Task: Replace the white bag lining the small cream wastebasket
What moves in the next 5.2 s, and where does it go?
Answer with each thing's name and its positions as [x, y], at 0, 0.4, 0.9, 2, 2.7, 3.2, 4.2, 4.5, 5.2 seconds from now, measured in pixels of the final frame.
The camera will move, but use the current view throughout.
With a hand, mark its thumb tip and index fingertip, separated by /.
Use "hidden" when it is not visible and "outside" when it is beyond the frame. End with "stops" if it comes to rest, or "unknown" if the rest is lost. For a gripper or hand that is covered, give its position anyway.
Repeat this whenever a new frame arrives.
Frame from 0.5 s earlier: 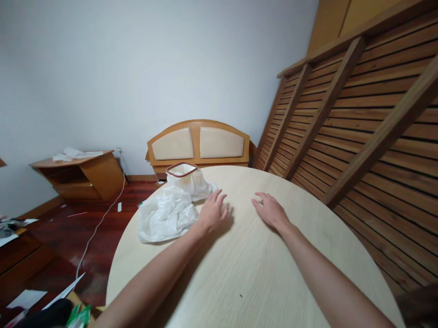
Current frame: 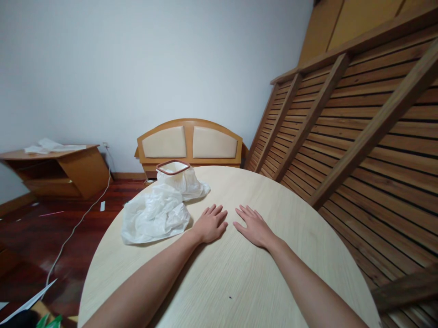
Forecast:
small cream wastebasket: [173, 178] [173, 178] [173, 178] [175, 179] [225, 204] [230, 217] [230, 221] [231, 221] [239, 226]
brown plastic rim ring: [172, 168] [172, 168] [172, 168] [173, 166] [227, 183] [232, 192] [232, 194] [232, 195] [242, 200]
white plastic bag with scraps: [186, 183] [186, 183] [186, 183] [190, 184] [234, 220] [237, 236] [240, 242] [241, 243] [245, 249]
left hand: [227, 223]/[228, 212] [226, 225]/[228, 215] [224, 227]/[227, 216] [182, 170]/[181, 168] [222, 196]/[225, 197] [231, 206]/[233, 207] [236, 209]/[236, 212] [237, 209]/[237, 212] [238, 218]/[238, 219]
right hand: [234, 221]/[236, 208] [233, 223]/[236, 209] [234, 228]/[236, 213] [232, 222]/[234, 209] [251, 200]/[249, 196] [242, 207]/[239, 205] [239, 211]/[243, 210] [240, 212]/[244, 209] [247, 217]/[252, 185]

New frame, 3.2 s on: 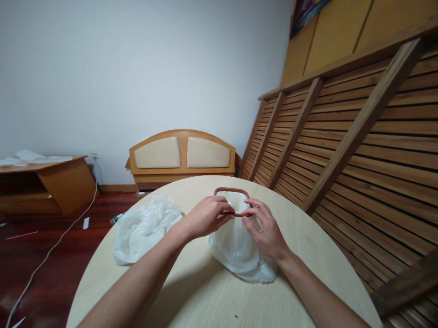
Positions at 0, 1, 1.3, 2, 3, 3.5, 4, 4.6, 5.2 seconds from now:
small cream wastebasket: [231, 228] [233, 232] [233, 232] [242, 237] [241, 237] [239, 237] [239, 237] [235, 232] [229, 225]
brown plastic rim ring: [232, 202] [233, 204] [233, 205] [244, 210] [241, 206] [240, 204] [237, 197] [275, 199] [278, 212]
white plastic bag with scraps: [240, 248] [243, 254] [244, 254] [249, 261] [249, 263] [248, 264] [250, 264] [240, 256] [234, 242]
left hand: [234, 216]/[235, 218] [240, 219]/[239, 223] [241, 219]/[240, 222] [243, 228]/[243, 229] [238, 230]/[231, 187] [238, 231]/[222, 185] [237, 233]/[231, 188] [225, 220]/[217, 214] [223, 216]/[215, 210]
right hand: [244, 217]/[242, 215] [242, 221]/[245, 220] [243, 222]/[246, 218] [250, 227]/[252, 195] unknown

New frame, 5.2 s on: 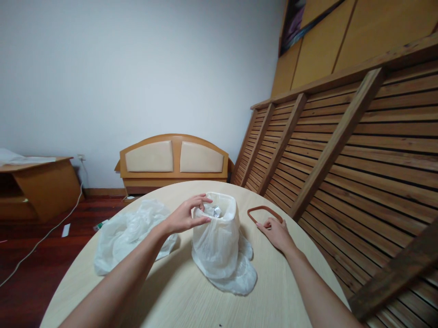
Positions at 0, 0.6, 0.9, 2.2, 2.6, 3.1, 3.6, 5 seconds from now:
small cream wastebasket: [216, 231] [215, 229] [216, 228] [216, 228] [216, 223] [212, 217] [220, 240] [220, 240]
white plastic bag with scraps: [221, 248] [220, 246] [220, 245] [224, 241] [223, 238] [216, 228] [217, 210] [226, 222]
left hand: [210, 221]/[203, 216] [212, 217]/[209, 219] [213, 217]/[210, 219] [207, 206]/[206, 207] [211, 212]/[210, 212] [206, 209]/[208, 205] [220, 233]/[221, 227] [213, 218]/[214, 219]
right hand: [257, 223]/[264, 229] [258, 214]/[256, 213] [256, 212]/[255, 209] [234, 220]/[228, 209] [233, 225]/[229, 215] [236, 259]/[235, 262] [233, 226]/[232, 218] [241, 213]/[237, 212]

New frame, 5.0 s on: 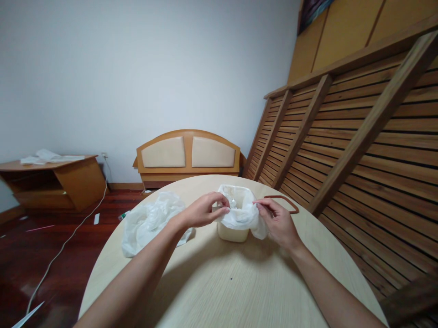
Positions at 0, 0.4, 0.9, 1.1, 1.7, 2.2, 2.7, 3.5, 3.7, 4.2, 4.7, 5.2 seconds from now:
white plastic bag with scraps: [241, 213] [244, 221] [241, 216] [240, 219] [247, 220] [244, 220] [237, 227] [248, 240] [248, 238] [245, 230] [233, 213] [234, 213]
left hand: [228, 208]/[228, 210] [236, 221]/[235, 222] [220, 194]/[218, 198] [231, 202]/[229, 204] [222, 209]/[221, 208] [208, 190]/[207, 196] [222, 193]/[224, 186] [242, 238]/[252, 212] [238, 245]/[248, 208] [242, 218]/[242, 198] [221, 182]/[223, 182] [214, 186]/[216, 187]
right hand: [257, 204]/[252, 204] [262, 203]/[261, 202] [271, 196]/[269, 194] [255, 207]/[251, 198] [265, 200]/[262, 201] [255, 202]/[252, 198] [246, 208]/[242, 202] [249, 213]/[245, 212] [253, 209]/[250, 209] [243, 202]/[240, 201] [235, 193]/[233, 184] [246, 205]/[243, 197]

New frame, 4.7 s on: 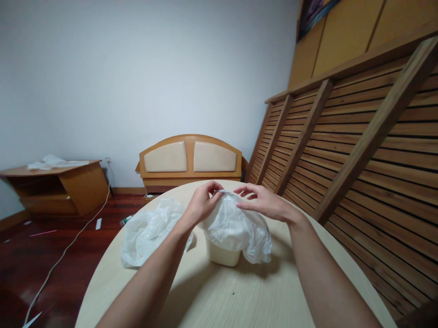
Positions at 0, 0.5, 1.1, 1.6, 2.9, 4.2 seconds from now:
white plastic bag with scraps: [234, 226] [235, 226] [235, 225] [242, 225] [229, 223] [252, 215]
left hand: [221, 193]/[223, 193] [214, 197]/[216, 198] [222, 198]/[222, 189] [240, 213]/[237, 193] [233, 199]/[232, 197] [247, 226]/[252, 221]
right hand: [236, 205]/[233, 195] [247, 218]/[244, 209] [248, 219]/[248, 213] [248, 206]/[245, 202] [227, 212]/[224, 187] [263, 215]/[258, 203]

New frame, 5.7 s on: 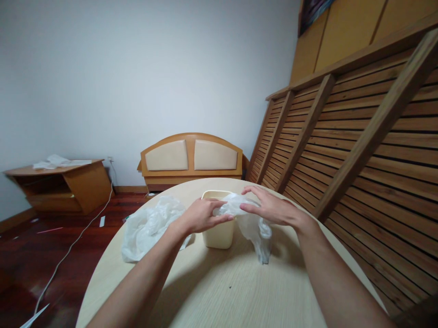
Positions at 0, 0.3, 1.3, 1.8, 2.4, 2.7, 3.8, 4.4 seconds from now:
small cream wastebasket: [219, 223] [219, 224] [226, 220] [232, 222] [227, 212] [216, 199] stops
white plastic bag with scraps: [248, 219] [245, 224] [247, 201] [260, 188] [282, 193] [264, 214] [244, 238] [240, 243]
left hand: [234, 218]/[232, 207] [236, 224]/[233, 207] [225, 203]/[221, 191] [228, 205]/[223, 190] [225, 204]/[225, 206] [213, 196]/[217, 196] [233, 254]/[229, 230] [220, 247]/[214, 236]
right hand: [239, 207]/[238, 194] [230, 217]/[231, 182] [246, 187]/[243, 185] [273, 165]/[275, 163] [285, 165]/[286, 162] [258, 190]/[259, 190] [268, 237]/[251, 221] [287, 230]/[271, 227]

